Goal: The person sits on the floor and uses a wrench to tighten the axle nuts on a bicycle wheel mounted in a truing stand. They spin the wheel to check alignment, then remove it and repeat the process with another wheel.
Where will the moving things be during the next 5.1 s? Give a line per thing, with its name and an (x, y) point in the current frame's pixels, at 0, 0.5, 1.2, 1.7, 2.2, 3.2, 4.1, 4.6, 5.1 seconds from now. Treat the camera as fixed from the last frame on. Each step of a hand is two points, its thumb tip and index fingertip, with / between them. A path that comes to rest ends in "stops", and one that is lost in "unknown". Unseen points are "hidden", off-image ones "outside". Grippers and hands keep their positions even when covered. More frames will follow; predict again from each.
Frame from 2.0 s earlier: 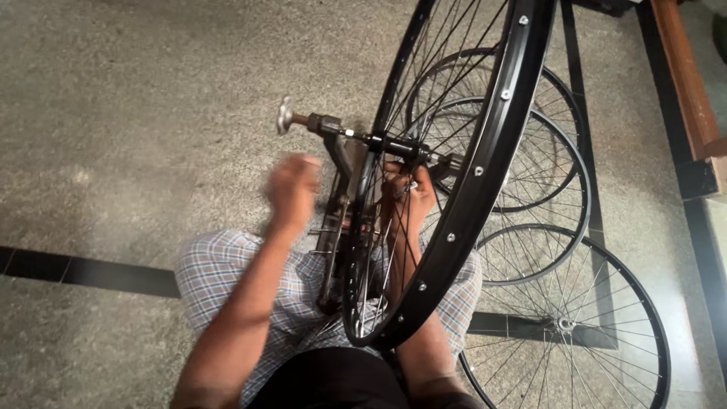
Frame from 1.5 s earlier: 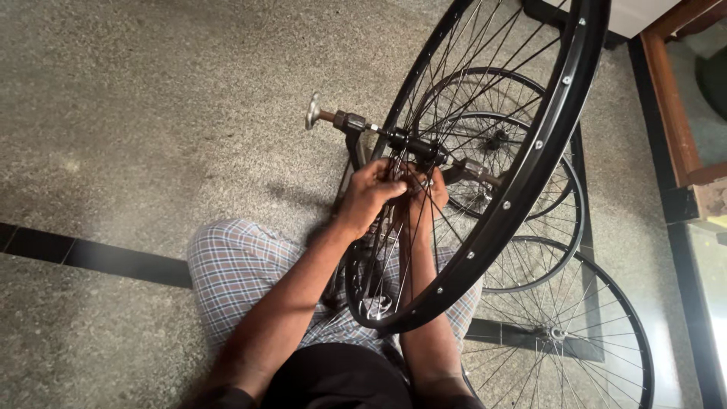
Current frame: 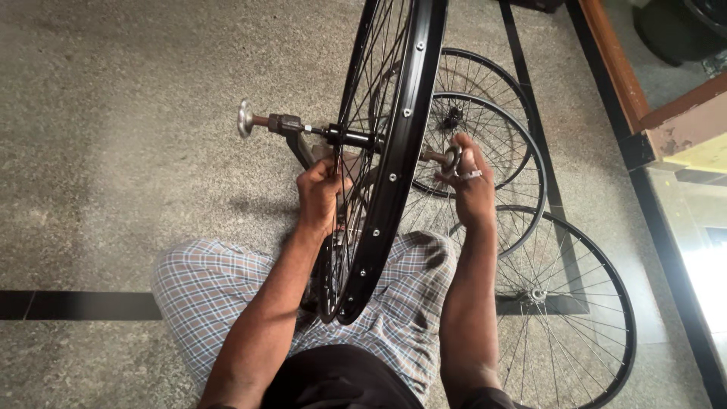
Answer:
black spoked bicycle wheel: (378, 141) (378, 141) (377, 139) (375, 141) (362, 135) (369, 143) stops
small metal ring spoke wrench: (469, 175) (478, 163) (474, 161) (443, 182) (432, 141) (441, 156) (439, 172) (431, 191) (440, 157)
left hand: (347, 176)/(349, 166) (346, 181)/(349, 169) (346, 176)/(348, 166) (345, 182)/(347, 170) (334, 172)/(339, 150) (280, 102)/(280, 93) (271, 104)/(273, 99) (275, 110)/(270, 114) (282, 99)/(273, 93)
right hand: (468, 146)/(454, 138) (487, 139)/(452, 144) (477, 145)/(455, 142) (437, 151)/(439, 142) (431, 130)/(423, 137) (440, 136)/(435, 141) (437, 153)/(434, 155) (429, 156)/(429, 159) (435, 142)/(431, 156)

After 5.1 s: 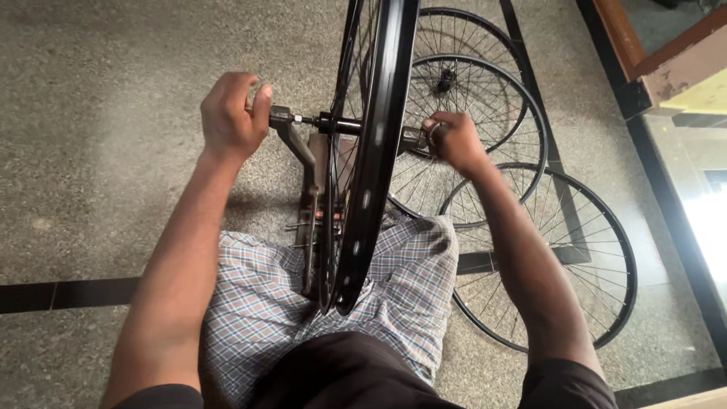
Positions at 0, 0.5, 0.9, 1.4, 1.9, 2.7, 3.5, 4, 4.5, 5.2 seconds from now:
black spoked bicycle wheel: (363, 128) (363, 128) (363, 128) (356, 136) (334, 126) (330, 132) (330, 132) (328, 132) (316, 136) (325, 145)
small metal ring spoke wrench: (435, 133) (431, 138) (430, 136) (425, 139) (376, 211) (366, 206) (370, 202) (370, 199) hidden hidden
left hand: (266, 86)/(256, 81) (258, 86)/(246, 75) (251, 84)/(243, 78) (309, 55)/(347, 33) (301, 216)/(306, 228) (311, 283)/(313, 264) (311, 279)/(313, 266) (313, 310)/(313, 310) (320, 224)/(318, 214) (313, 246)/(317, 246)
right hand: (430, 117)/(426, 132) (433, 109)/(431, 128) (423, 123)/(423, 136) (421, 120)/(421, 130) (373, 200)/(368, 197) (364, 204)/(360, 197) (376, 196)/(370, 188) (374, 201)/(374, 189) (336, 232)/(335, 223) (321, 253)/(320, 248)

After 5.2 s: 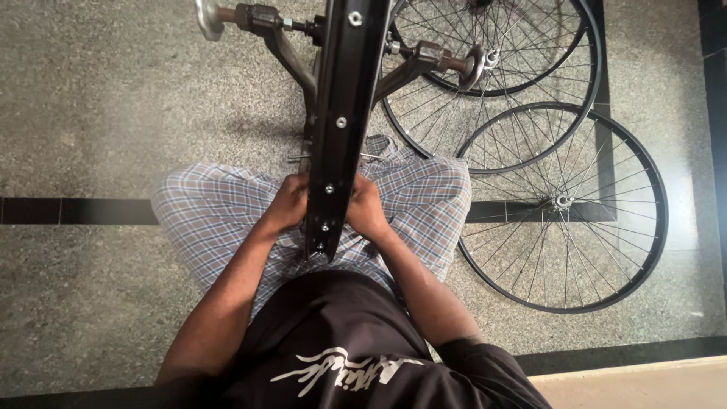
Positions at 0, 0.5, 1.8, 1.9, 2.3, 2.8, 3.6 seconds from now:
black spoked bicycle wheel: (346, 68) (344, 67) outside outside outside outside outside
left hand: (325, 185)/(330, 184) (331, 197)/(322, 189) (263, 129)/(225, 63) (254, 106)/(220, 23) (257, 83)/(246, 6) (272, 92)/(262, 18) (274, 42)/outside
right hand: (333, 192)/(332, 187) (341, 217)/(340, 211) (254, 82)/(308, 87) (257, 80)/(306, 91) (343, 76)/(321, 56) (266, 80)/(304, 64) (288, 47)/(306, 12)

